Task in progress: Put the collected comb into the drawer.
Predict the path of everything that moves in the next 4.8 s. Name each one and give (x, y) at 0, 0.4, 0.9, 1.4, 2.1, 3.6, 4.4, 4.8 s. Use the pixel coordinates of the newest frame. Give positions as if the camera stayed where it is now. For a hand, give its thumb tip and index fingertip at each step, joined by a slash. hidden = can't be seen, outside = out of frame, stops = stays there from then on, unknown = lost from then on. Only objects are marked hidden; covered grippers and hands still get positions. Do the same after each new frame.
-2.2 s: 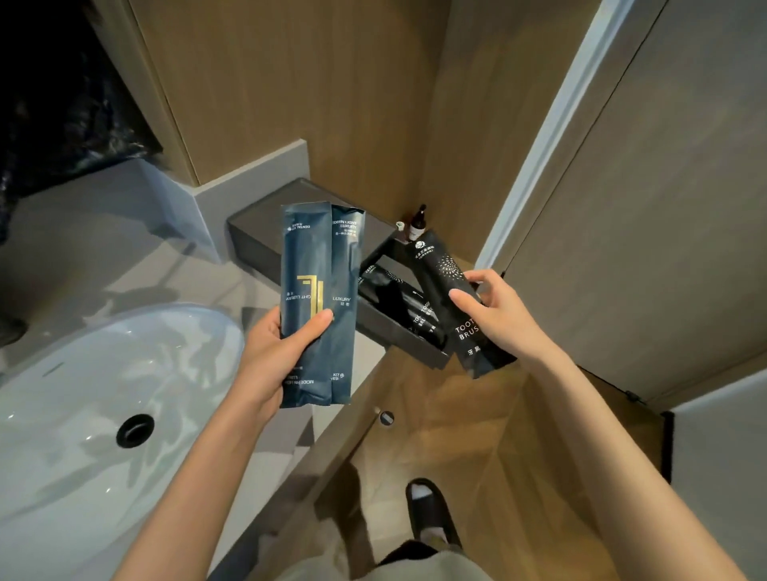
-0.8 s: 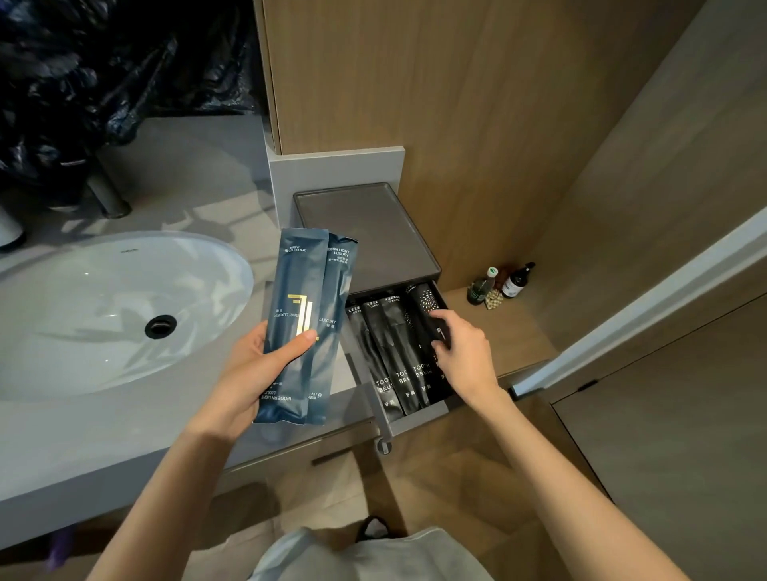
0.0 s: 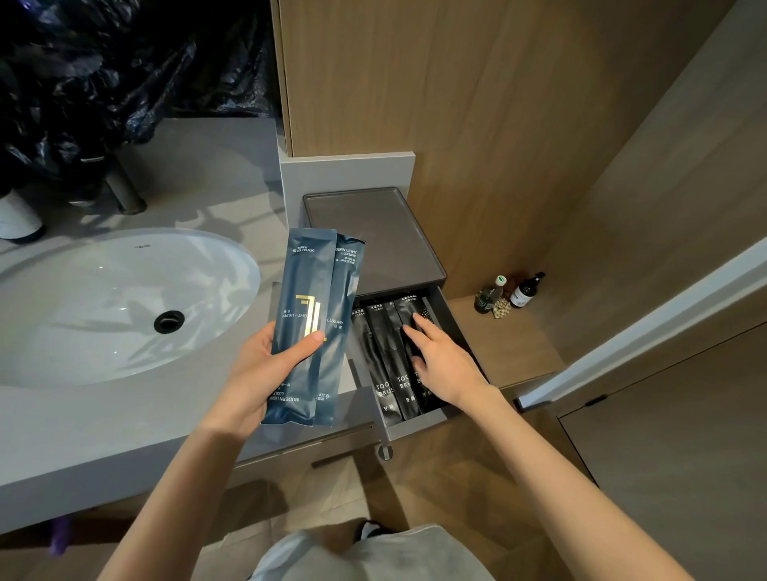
black toothbrush packet: (431, 341) (429, 340) (437, 320) stops
blue and gold amenity packet: (339, 326) (344, 322) (361, 323) (405, 317) (439, 332) (379, 361) (391, 382) (391, 382)
blue and gold amenity packet: (302, 323) (309, 320) (329, 321) (362, 316) (323, 309) (324, 337) (373, 353) (432, 351)
left hand: (324, 335)/(316, 321) (327, 329)/(320, 315) (344, 329)/(340, 317) (375, 330)/(375, 319) (335, 316)/(295, 254) (337, 344)/(310, 287) (371, 369)/(374, 308) (374, 298)/(386, 262)
right hand: (416, 354)/(406, 319) (412, 338)/(414, 311) (408, 331)/(398, 319) (407, 320)/(400, 326) (440, 316)/(430, 317) (378, 379)/(368, 328) (390, 345)/(381, 322) (441, 342)/(439, 347)

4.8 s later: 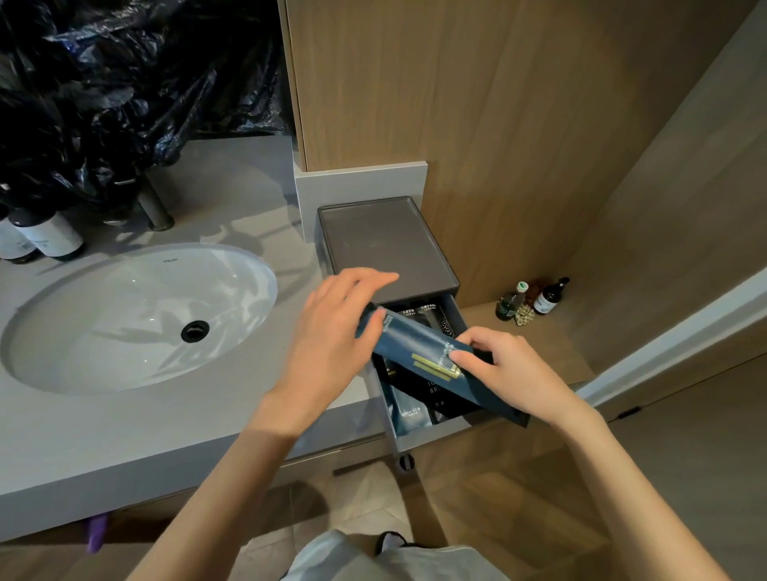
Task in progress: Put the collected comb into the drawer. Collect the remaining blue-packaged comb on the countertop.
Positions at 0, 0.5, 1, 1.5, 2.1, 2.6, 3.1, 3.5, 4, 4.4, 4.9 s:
blue and gold amenity packet: (401, 389) (400, 378) (399, 380) (390, 377) (391, 384) (389, 379) (391, 377) (391, 377) (391, 377) hidden hidden
blue and gold amenity packet: (441, 362) (462, 366) (434, 360) (415, 366) (412, 366) (411, 365) (413, 368) (411, 370) (411, 370) hidden hidden
left hand: (380, 309)/(392, 273) (407, 364)/(396, 329) (409, 372)/(396, 323) (393, 361)/(388, 321) (406, 368)/(401, 326) (385, 350)/(392, 322) (382, 355)/(391, 324) (359, 351)/(356, 311) (56, 513)/(75, 473) outside outside
right hand: (450, 352)/(448, 357) (473, 354)/(480, 360) (447, 346)/(444, 346) (428, 356)/(428, 353) (429, 356)/(425, 341) (416, 414)/(401, 350) (414, 416)/(397, 353) (422, 374)/(407, 347) (228, 437)/(211, 411) outside outside

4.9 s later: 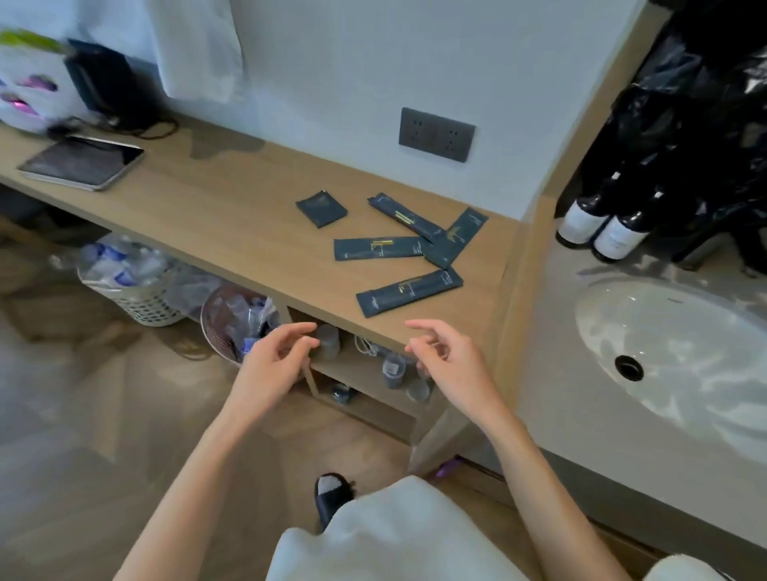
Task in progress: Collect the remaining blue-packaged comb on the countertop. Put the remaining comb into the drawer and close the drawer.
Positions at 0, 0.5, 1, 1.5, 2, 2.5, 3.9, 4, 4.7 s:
blue and gold amenity packet: (409, 291) (409, 291) (406, 296) (432, 295) (445, 248) (441, 250) (665, 535) outside outside
blue and gold comb packet: (379, 248) (379, 248) (379, 248) (374, 243) (352, 198) (358, 179) (608, 390) (662, 448) outside
blue and gold comb packet: (455, 237) (455, 237) (455, 237) (455, 237) (455, 237) (461, 225) (661, 408) (707, 468) outside
left hand: (311, 338)/(319, 325) (324, 239)/(330, 236) (368, 253)/(372, 226) (362, 253)/(364, 245) (340, 209)/(339, 204) (350, 189)/(349, 183) (639, 384)/(629, 429) (699, 440)/(696, 499) outside
right hand: (414, 342)/(405, 324) (398, 280)/(409, 274) (391, 290)/(409, 277) (407, 292)/(436, 288) (420, 234)/(446, 243) (423, 240)/(442, 247) (610, 486)/(676, 490) (668, 564)/(745, 574) outside

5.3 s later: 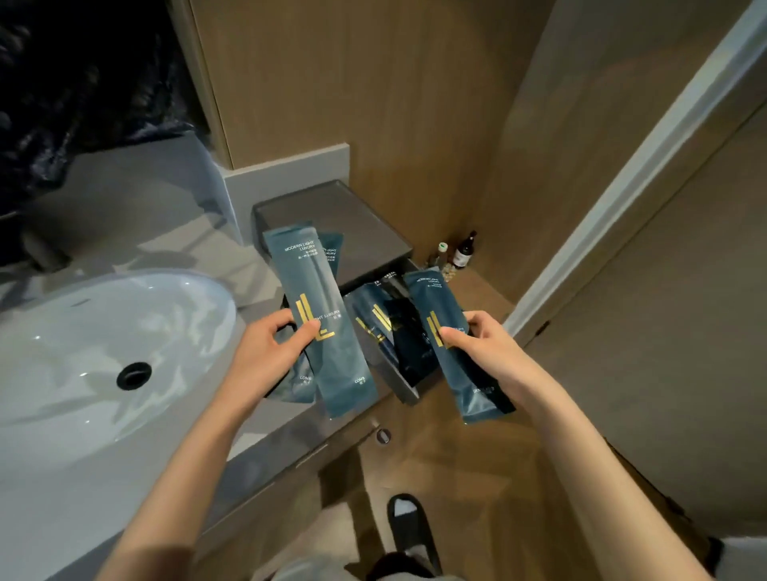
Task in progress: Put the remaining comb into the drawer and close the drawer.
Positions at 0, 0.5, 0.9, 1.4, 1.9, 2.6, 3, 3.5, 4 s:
blue and gold amenity packet: (455, 344) (462, 308) (443, 307) (430, 311) (436, 301) (445, 296) (442, 299) (462, 287) (462, 287)
blue and gold comb packet: (296, 335) (341, 363) (332, 379) (319, 383) (334, 358) (343, 354) (342, 359) (363, 341) (400, 297)
blue and gold comb packet: (320, 320) (355, 333) (347, 347) (335, 349) (344, 325) (352, 319) (351, 325) (375, 310) (437, 262)
left hand: (317, 318)/(322, 328) (349, 336)/(359, 341) (342, 347)/(347, 354) (329, 349)/(333, 360) (337, 326)/(346, 330) (343, 320)/(354, 324) (343, 324)/(354, 327) (367, 309)/(378, 313) (402, 300)/(415, 291)
right hand: (437, 326)/(447, 323) (423, 309)/(421, 289) (408, 302)/(407, 281) (402, 304)/(402, 274) (402, 326)/(385, 285) (412, 325)/(383, 291) (427, 359)/(389, 307) (413, 323)/(390, 300) (444, 276)/(443, 280)

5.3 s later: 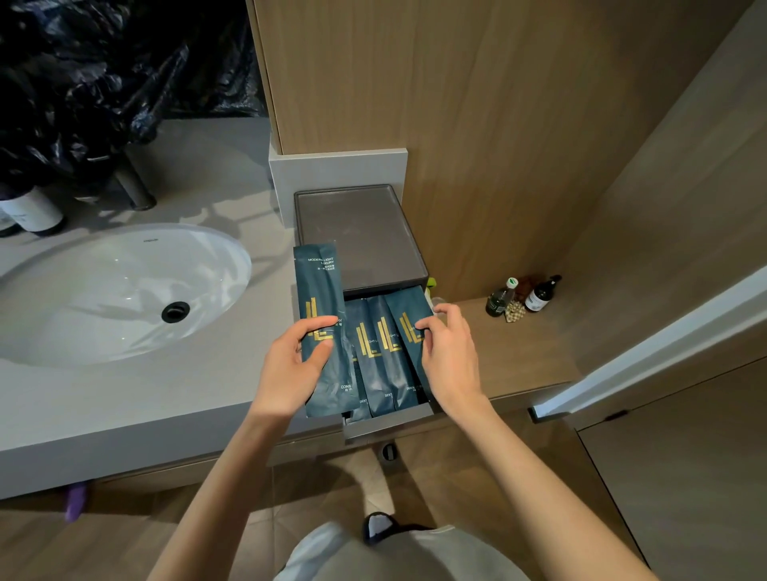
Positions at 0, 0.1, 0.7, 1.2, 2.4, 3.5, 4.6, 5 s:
blue and gold comb packet: (324, 331) (320, 330) (310, 331) (299, 334) (322, 335) (330, 340) (410, 356) (377, 368)
blue and gold comb packet: (418, 339) (417, 339) (409, 337) (405, 338) (406, 339) (408, 342) (402, 331) (400, 326)
left hand: (328, 338)/(338, 317) (324, 338)/(334, 316) (315, 339)/(327, 320) (305, 342)/(317, 326) (330, 345)/(336, 326) (339, 348)/(345, 328) (353, 350)/(333, 314) (336, 365)/(321, 337)
right hand: (427, 338)/(419, 323) (426, 339)/(418, 322) (400, 351)/(407, 314) (397, 352)/(402, 312) (395, 358)/(391, 320) (396, 347)/(388, 324) (394, 309)/(399, 278) (370, 341)/(378, 311)

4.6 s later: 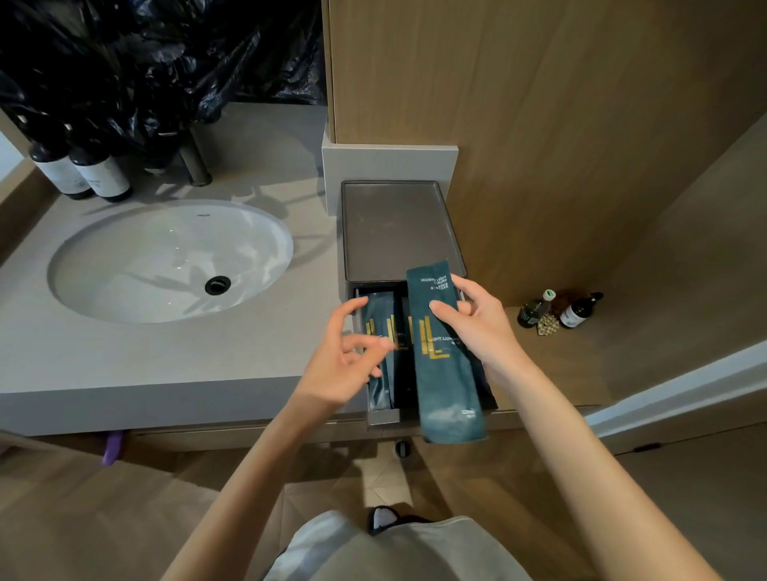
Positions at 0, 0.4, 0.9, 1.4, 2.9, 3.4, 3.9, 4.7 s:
blue and gold comb packet: (442, 352) (406, 360) (388, 350) (386, 348) (367, 335) hidden hidden hidden
left hand: (387, 339)/(371, 302) (367, 353)/(355, 324) (367, 364)/(356, 330) (367, 379)/(359, 336) (89, 407)/(93, 386) outside outside outside
right hand: (431, 304)/(438, 275) (402, 333)/(412, 306) (408, 356)/(409, 334) (398, 373)/(396, 327) (273, 326)/(259, 297) outside outside outside

